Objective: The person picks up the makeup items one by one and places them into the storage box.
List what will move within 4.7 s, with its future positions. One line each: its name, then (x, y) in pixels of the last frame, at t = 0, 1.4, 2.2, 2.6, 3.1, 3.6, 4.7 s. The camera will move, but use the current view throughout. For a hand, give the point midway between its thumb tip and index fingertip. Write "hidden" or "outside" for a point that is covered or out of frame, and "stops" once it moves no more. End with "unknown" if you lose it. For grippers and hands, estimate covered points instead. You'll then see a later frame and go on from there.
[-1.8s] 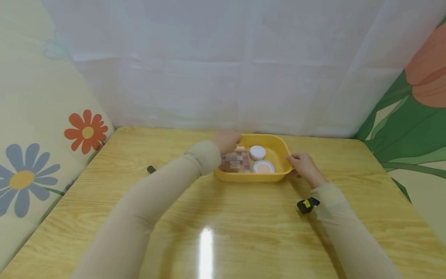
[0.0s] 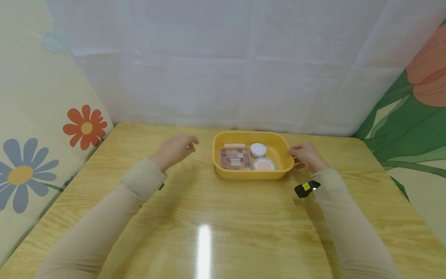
black lipstick tube: (161, 167) (161, 167) (165, 170) (166, 170) (168, 169) (169, 166) (179, 165)
left hand: (197, 147) (170, 162) (163, 171) (164, 172) (162, 170) (165, 172) (179, 168)

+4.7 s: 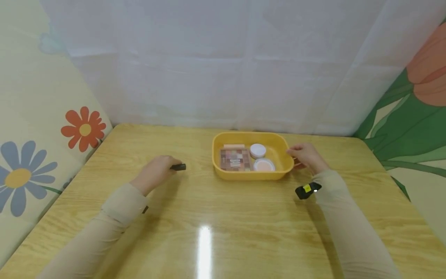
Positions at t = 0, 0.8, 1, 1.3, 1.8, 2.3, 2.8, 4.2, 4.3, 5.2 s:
black lipstick tube: (177, 167) (191, 164) (195, 164) (201, 161) (212, 159) (221, 155) (227, 154) (237, 155) (240, 155) (248, 152)
left hand: (179, 169) (193, 171) (196, 169) (202, 167) (211, 167) (222, 163) (228, 161) (244, 160) (246, 160) (256, 157)

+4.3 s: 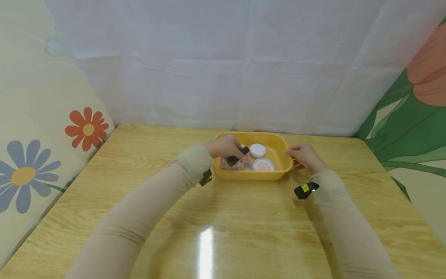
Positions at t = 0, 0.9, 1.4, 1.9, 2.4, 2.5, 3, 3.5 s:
black lipstick tube: (238, 155) (247, 152) (249, 150) (254, 149) (261, 152) (261, 153) (264, 155) (268, 157)
left hand: (245, 160) (255, 157) (256, 152) (260, 148) (270, 153) (270, 152) (271, 154) (274, 156)

